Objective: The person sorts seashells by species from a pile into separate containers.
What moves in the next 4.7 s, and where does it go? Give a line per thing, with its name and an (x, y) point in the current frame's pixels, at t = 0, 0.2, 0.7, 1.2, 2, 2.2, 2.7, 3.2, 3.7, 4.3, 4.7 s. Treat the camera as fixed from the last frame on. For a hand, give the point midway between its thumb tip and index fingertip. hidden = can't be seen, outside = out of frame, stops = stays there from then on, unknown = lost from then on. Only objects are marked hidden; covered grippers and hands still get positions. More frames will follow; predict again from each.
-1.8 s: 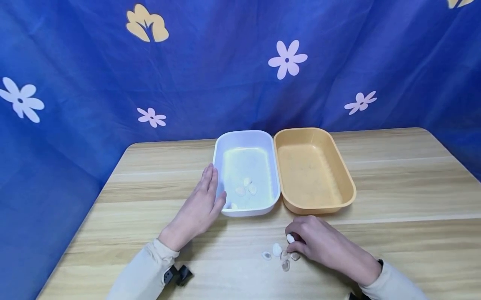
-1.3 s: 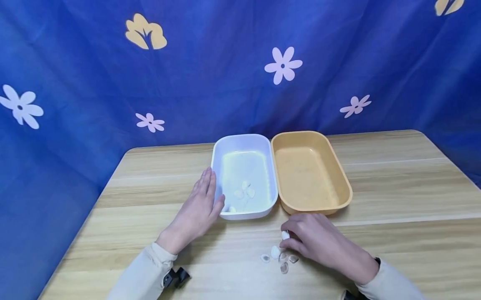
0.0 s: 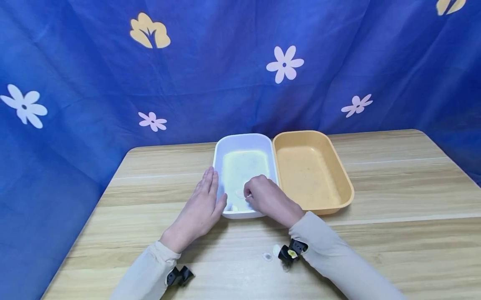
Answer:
larger white seashell: (276, 250) (276, 250) (276, 250) (276, 250) (277, 252) (277, 254) (277, 252) (278, 246) (278, 248) (276, 244) (272, 239)
right hand: (238, 199) (238, 198) (241, 183) (259, 199) (266, 251) (266, 256) (265, 255) (267, 251) (266, 252) (262, 247) (257, 241)

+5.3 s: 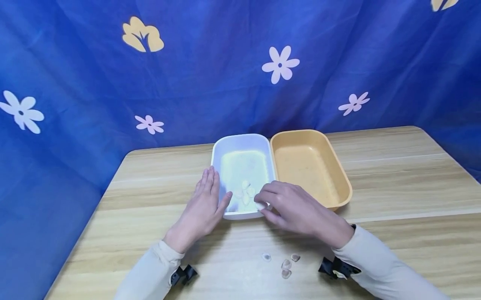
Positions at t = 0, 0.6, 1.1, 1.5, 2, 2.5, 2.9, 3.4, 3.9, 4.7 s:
larger white seashell: (261, 205) (259, 188) stops
right hand: (246, 207) (245, 190) (245, 187) (245, 186) (247, 186) (262, 202) (275, 227) (283, 246) (284, 259) (284, 263)

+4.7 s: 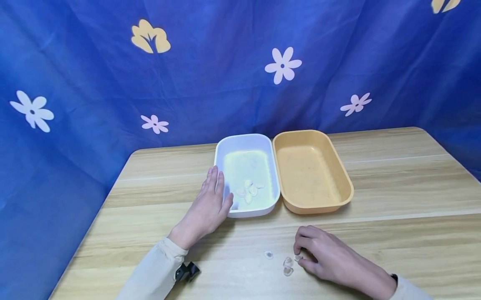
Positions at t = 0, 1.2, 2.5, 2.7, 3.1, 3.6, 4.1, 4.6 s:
small brown seashell: (298, 257) (297, 244) (313, 232) (310, 228) (311, 200) (289, 197) stops
right hand: (285, 260) (285, 247) (300, 236) (297, 232) (300, 203) (299, 191) (284, 240) (278, 261)

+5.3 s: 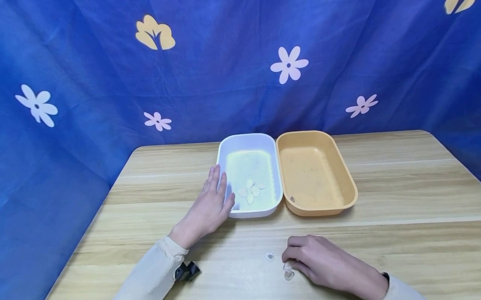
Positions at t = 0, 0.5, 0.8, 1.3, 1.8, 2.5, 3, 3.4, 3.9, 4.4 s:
pinkish-brown seashell: (288, 267) (286, 272) (285, 268) (286, 266) (287, 251) (297, 222) (307, 200) (312, 191) (307, 184) (313, 197)
right hand: (274, 268) (275, 274) (271, 273) (273, 271) (271, 254) (283, 224) (294, 201) (301, 192) (294, 185) (304, 185)

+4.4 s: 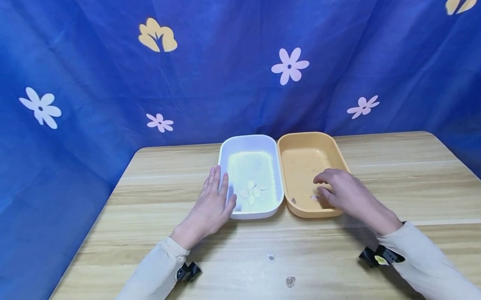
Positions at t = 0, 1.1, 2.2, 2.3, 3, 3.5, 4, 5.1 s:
brown and white seashell: (291, 282) (291, 282) (290, 281) (290, 284) (293, 288) (291, 279) (305, 219) (318, 190)
right hand: (306, 186) (287, 228) (282, 283) (281, 284) (279, 293) (277, 285) (289, 221) (306, 182)

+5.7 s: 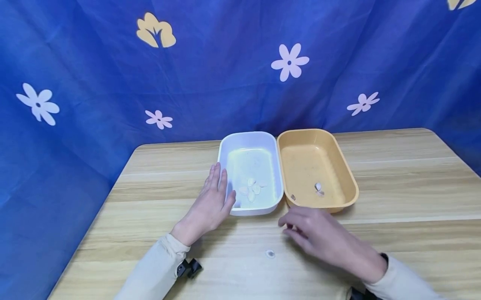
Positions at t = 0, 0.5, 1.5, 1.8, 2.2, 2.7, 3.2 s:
small grey-white seashell: (271, 253) (271, 253) (254, 251) (253, 255) (272, 234) (304, 187) hidden
right hand: (269, 230) (259, 259) (244, 257) (241, 259) (261, 241) (295, 193) (299, 189)

